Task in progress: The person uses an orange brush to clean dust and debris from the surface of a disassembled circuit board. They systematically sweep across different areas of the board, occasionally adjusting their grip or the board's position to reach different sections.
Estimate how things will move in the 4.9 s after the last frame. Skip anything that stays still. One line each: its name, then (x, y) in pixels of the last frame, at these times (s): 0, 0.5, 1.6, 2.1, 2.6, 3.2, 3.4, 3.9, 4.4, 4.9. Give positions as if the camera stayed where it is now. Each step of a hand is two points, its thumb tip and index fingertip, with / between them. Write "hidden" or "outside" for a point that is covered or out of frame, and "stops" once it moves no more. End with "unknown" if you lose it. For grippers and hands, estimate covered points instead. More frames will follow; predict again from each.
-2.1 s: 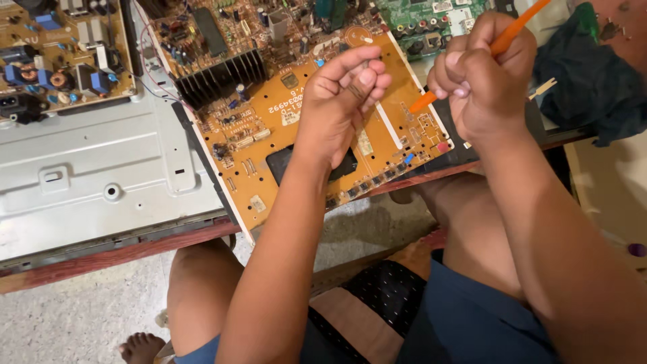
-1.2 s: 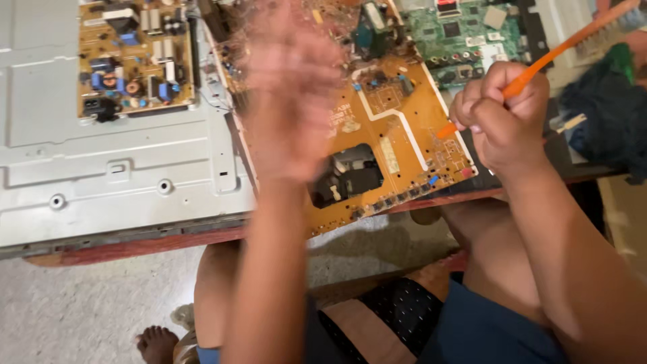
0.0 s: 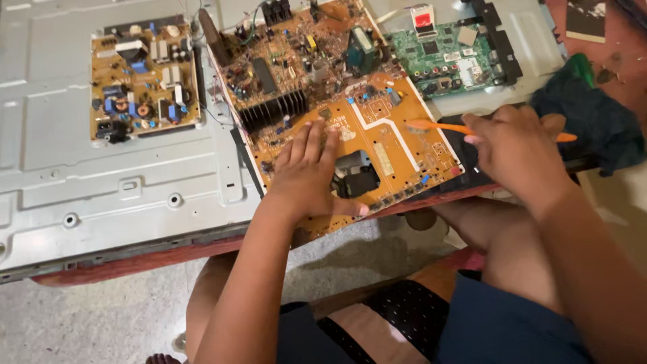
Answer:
orange toothbrush: (487, 131) (513, 156) (447, 126) (441, 137) (438, 130) (443, 130) (441, 126) (448, 136) (456, 136) (450, 135)
left hand: (365, 218)/(331, 127) (349, 227)/(334, 128) (349, 231)/(332, 128) (347, 229)/(333, 128) (353, 227)/(335, 127) (355, 223)/(338, 127) (355, 224)/(342, 129) (354, 216)/(342, 126) (329, 178)/(346, 136) (322, 167)/(319, 148)
right hand: (476, 143)/(466, 127) (503, 154)/(476, 138) (440, 128)/(446, 117) (435, 140)/(427, 115) (435, 145)/(433, 109) (443, 147)/(444, 101) (439, 133)/(435, 101) (432, 132)/(423, 129) (439, 135)/(435, 139) (435, 135)/(431, 138)

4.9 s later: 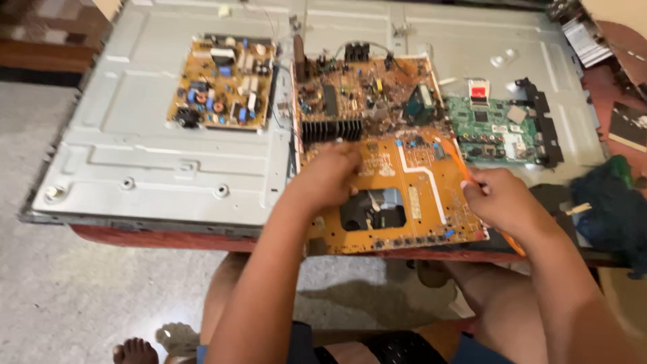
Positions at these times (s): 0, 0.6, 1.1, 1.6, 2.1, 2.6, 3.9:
orange toothbrush: (477, 190) (478, 193) (475, 194) (467, 183) (473, 197) (465, 187) (479, 208)
right hand: (463, 186)/(459, 189) (461, 191)/(466, 187) (456, 186)/(453, 184) (451, 180)/(459, 174) (460, 192)/(464, 192) (455, 185)/(460, 180) (465, 204)/(463, 198)

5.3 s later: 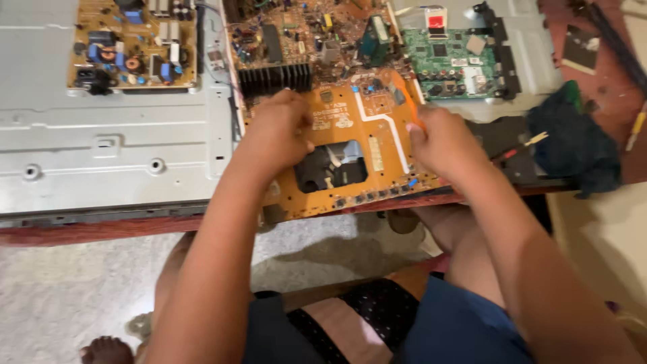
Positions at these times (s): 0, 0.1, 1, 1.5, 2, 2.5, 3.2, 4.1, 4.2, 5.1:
orange toothbrush: (423, 131) (425, 137) (425, 139) (423, 127) (436, 123) (492, 65) (491, 72) (472, 71) (475, 74) (469, 60)
right hand: (407, 126)/(413, 123) (413, 132)/(421, 129) (415, 142)/(423, 132) (411, 126)/(421, 122) (429, 118)/(432, 113) (492, 46)/(472, 76) (454, 64)/(464, 89) (453, 56)/(463, 82) (447, 63)/(459, 87) (452, 45)/(459, 69)

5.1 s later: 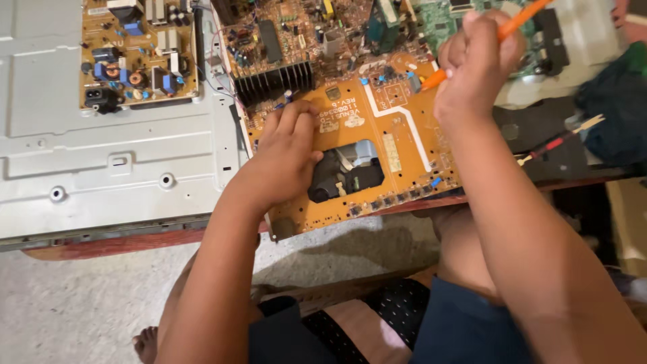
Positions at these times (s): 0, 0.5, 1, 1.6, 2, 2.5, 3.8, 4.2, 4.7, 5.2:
orange toothbrush: (495, 35) (461, 14) (467, 21) (483, 20) (485, 31) (485, 34) (482, 111) (466, 128) (460, 124) (456, 118)
right hand: (473, 19)/(483, 47) (474, 5)/(456, 18) outside outside/(472, 26) (493, 1)/(471, 46) (486, 5)/(478, 49) (479, 119)/(479, 96) (467, 143)/(462, 143) (451, 132)/(459, 128) (451, 139)/(457, 120)

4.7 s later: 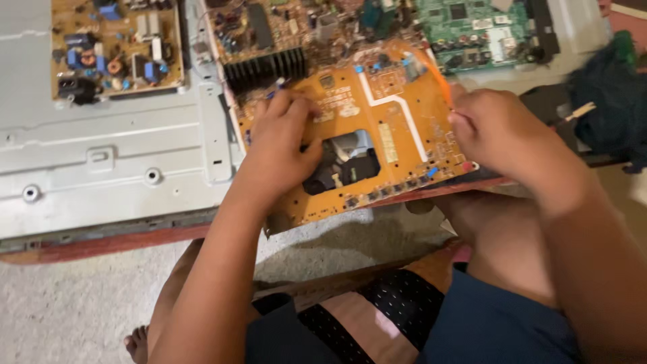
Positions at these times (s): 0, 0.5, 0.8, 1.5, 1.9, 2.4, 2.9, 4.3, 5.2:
orange toothbrush: (457, 111) (454, 105) (446, 98) (454, 119) (441, 114) (442, 120) (448, 122) (449, 113) (450, 114)
large orange-brown circuit board: (328, 81) (328, 81) (327, 79) (319, 78) (312, 81) stops
left hand: (311, 140)/(313, 114) (315, 142)/(314, 113) (312, 142)/(311, 114) (315, 148)/(308, 114) (320, 186)/(310, 102) (305, 189)/(303, 102) (301, 180)/(306, 99) (300, 181)/(322, 106) (304, 179)/(321, 106)
right hand: (449, 119)/(456, 115) (449, 127)/(454, 107) (441, 109)/(441, 75) (452, 136)/(459, 133) (436, 122)/(445, 115) (439, 134)/(443, 131) (448, 132)/(445, 113) (456, 136)/(451, 96) (457, 140)/(457, 100)

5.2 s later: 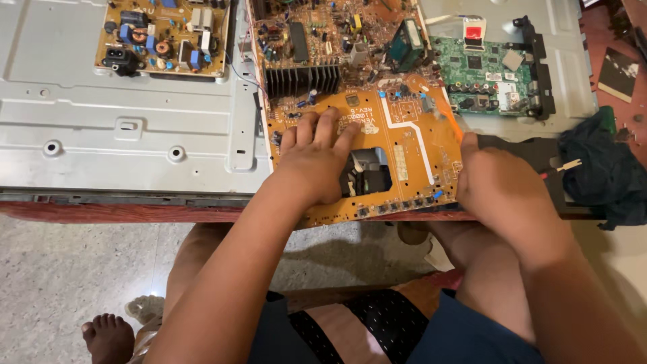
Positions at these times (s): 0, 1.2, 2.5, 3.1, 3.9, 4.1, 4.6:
orange toothbrush: (466, 150) (464, 145) (557, 104) (552, 102) (490, 43) (488, 38) (455, 31)
left hand: (325, 184)/(352, 121) (342, 230)/(357, 131) (339, 223)/(360, 136) (336, 226)/(362, 137) (338, 225)/(367, 156) (339, 224)/(368, 156) (342, 220)/(367, 159)
right hand: (470, 173)/(473, 139) (467, 171)/(468, 139) (535, 90)/(526, 107) (533, 88)/(517, 113) (464, 50)/(473, 67) (465, 26)/(478, 57) (442, 4)/(450, 26)

